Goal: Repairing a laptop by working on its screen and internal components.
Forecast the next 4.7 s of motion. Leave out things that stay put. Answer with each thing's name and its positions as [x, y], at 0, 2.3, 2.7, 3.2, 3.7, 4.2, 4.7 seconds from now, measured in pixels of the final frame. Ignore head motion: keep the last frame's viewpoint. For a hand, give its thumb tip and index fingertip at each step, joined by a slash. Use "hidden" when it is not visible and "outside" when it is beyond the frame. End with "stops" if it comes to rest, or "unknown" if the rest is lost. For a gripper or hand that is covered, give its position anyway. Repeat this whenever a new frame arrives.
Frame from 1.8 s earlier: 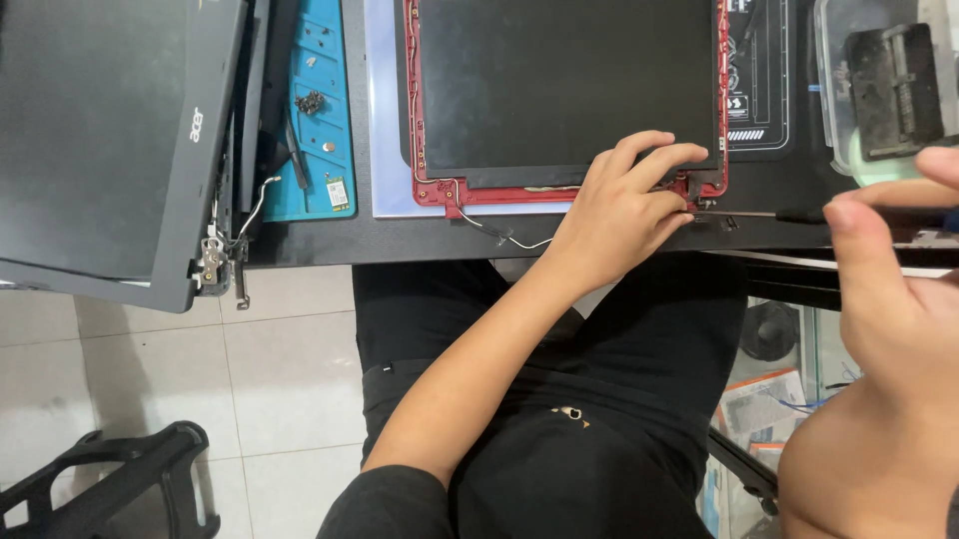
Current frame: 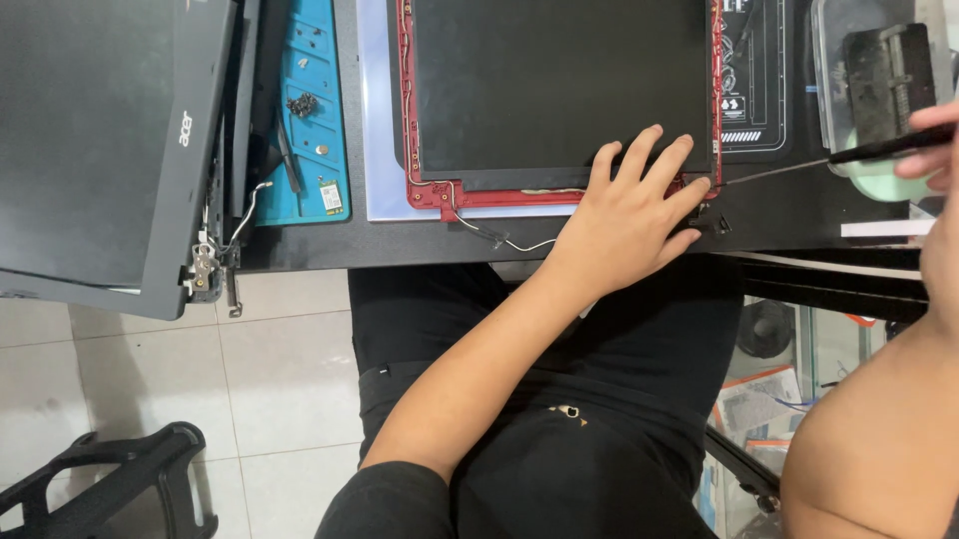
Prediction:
long black screwdriver with blue cap: hidden hidden [837, 177] [842, 175] [792, 179] [755, 182] [746, 205]
clump of small dark screws: [303, 106] [303, 106] [303, 106] [303, 106] [303, 106] [303, 106] [318, 92]
left hand: [694, 236]/[699, 180] [694, 227]/[683, 172] [695, 231]/[694, 186] [695, 240]/[694, 189] [650, 244]/[672, 209] [317, 95]/[261, 35] [307, 107]/[305, 107]

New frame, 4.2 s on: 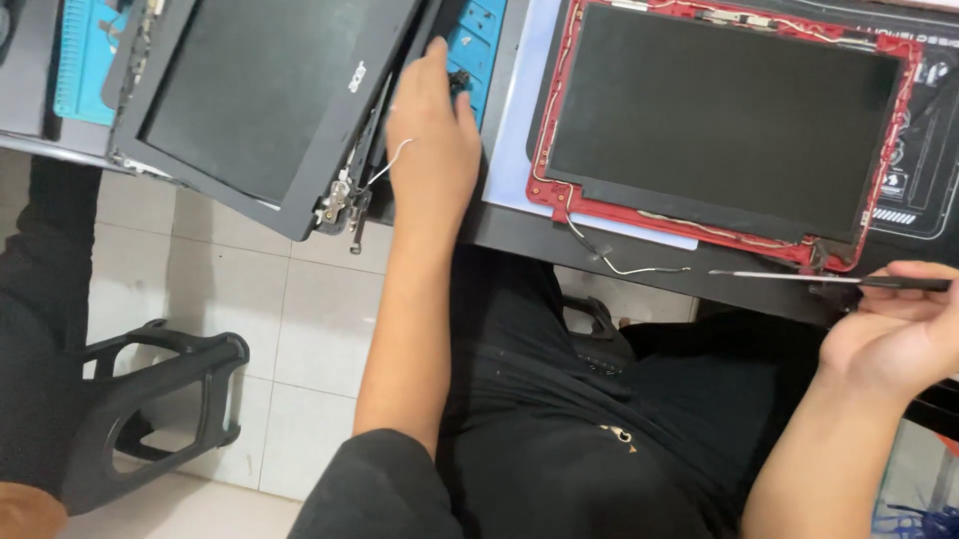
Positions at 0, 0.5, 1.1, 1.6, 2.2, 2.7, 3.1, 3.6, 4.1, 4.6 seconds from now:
long black screwdriver with blue cap: [854, 280] [840, 301] [853, 294] [856, 294] [867, 295] [888, 318] [790, 177] [550, 89] [553, 125] [560, 118]
clump of small dark screws: [458, 81] [462, 95] [464, 84] [473, 94] [473, 86] [480, 95] [485, 100] [491, 99] [499, 116] [506, 123]
left hand: [467, 99]/[442, 40] [448, 105]/[447, 105] [463, 105]/[450, 70] [464, 102]/[460, 90] [471, 97]/[459, 88] [480, 107]/[466, 74] [488, 114]/[477, 95] [488, 115]/[477, 106] [498, 131]/[493, 124] [501, 141]/[496, 132]
right hand: [958, 304]/[904, 300] [958, 300]/[909, 302] outside outside outside outside/[954, 310] [746, 188]/[735, 163] [517, 105]/[507, 82] [516, 119]/[510, 109] [528, 124]/[511, 107]

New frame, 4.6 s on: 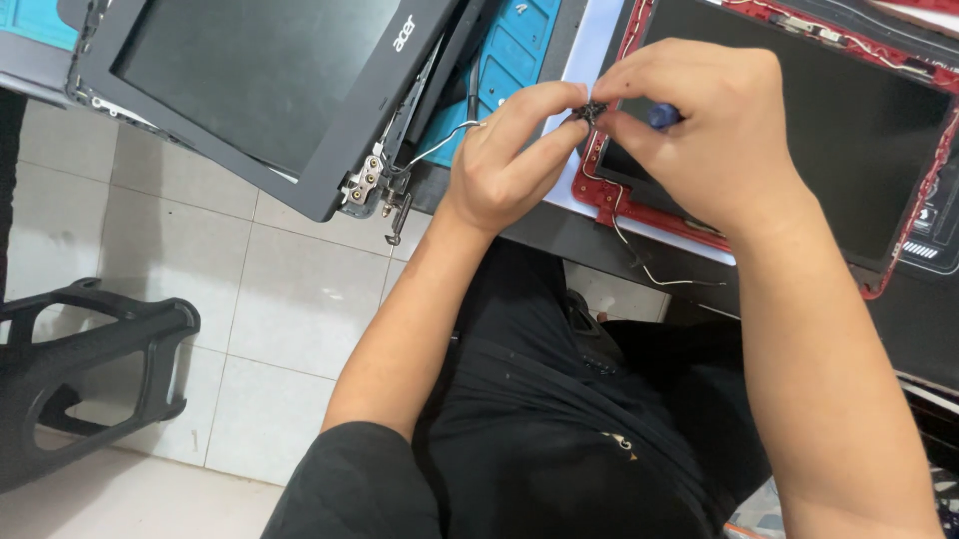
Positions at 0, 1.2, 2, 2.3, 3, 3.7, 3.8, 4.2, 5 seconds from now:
long black screwdriver with blue cap: [664, 115] [676, 120] [658, 139] [663, 139] [658, 128] [669, 111] [668, 110] [685, 117] [677, 142]
left hand: [572, 129]/[575, 119] [600, 121]/[590, 92] [588, 125]/[586, 87] [577, 121]/[584, 91] [576, 125]/[586, 110] [577, 133]/[581, 121] [579, 135]/[581, 123] [594, 132]/[587, 94] [582, 131]/[589, 105]
right hand: [618, 116]/[608, 94] [630, 119]/[631, 102] [619, 128]/[623, 111] [607, 135]/[615, 103] [617, 115]/[619, 98] [622, 131]/[622, 101] [617, 139]/[621, 105] [625, 121]/[633, 109] [619, 134]/[638, 122]

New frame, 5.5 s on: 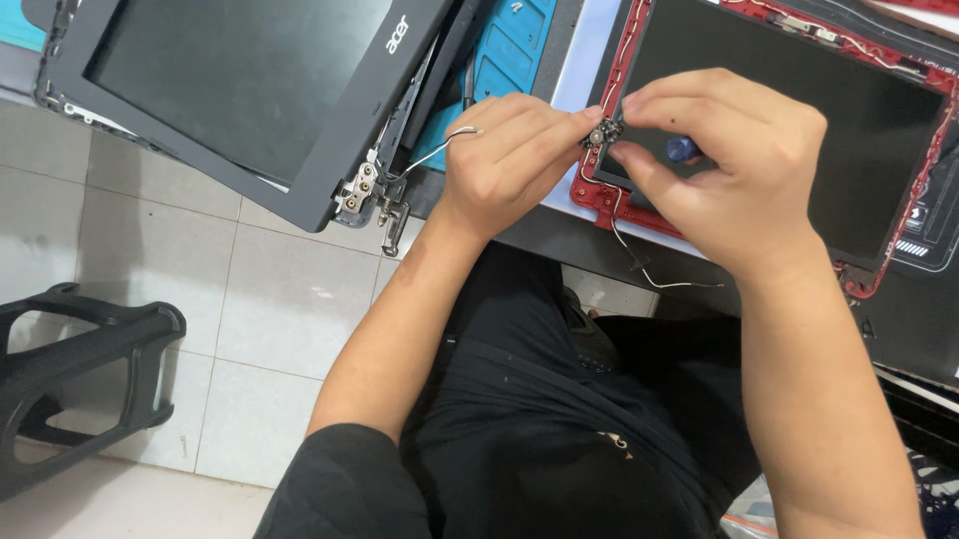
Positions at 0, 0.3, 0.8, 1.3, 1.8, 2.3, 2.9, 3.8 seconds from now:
long black screwdriver with blue cap: [682, 150] [680, 155] [678, 158] [665, 145] [698, 172] [702, 181] [705, 177] [682, 179]
clump of small dark screws: [604, 133] [608, 137] [601, 139] [607, 141] [621, 156] [627, 164] [622, 161] [613, 155]
left hand: [587, 140]/[594, 107] [591, 144]/[599, 110] [593, 140]/[597, 105] [594, 144]/[604, 115] [579, 165]/[607, 138] [589, 164]/[613, 148] [600, 152]/[602, 134] [600, 156]/[597, 138]
right hand: [625, 146]/[643, 122] [625, 149]/[637, 124] [611, 156]/[631, 133] [614, 154]/[625, 131] [630, 168]/[645, 131] [638, 164]/[654, 157] [644, 163]/[653, 151] [635, 154]/[642, 151]

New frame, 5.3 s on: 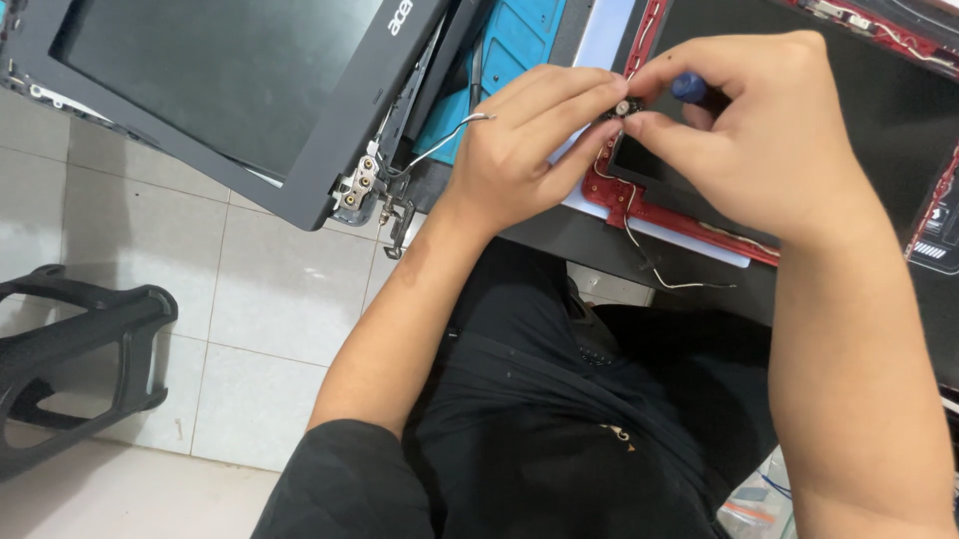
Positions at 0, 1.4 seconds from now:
long black screwdriver with blue cap: [692, 90] [738, 175]
left hand: [614, 125]/[624, 81] [546, 65]/[536, 29]
right hand: [634, 119]/[643, 84] [598, 180]/[609, 169]

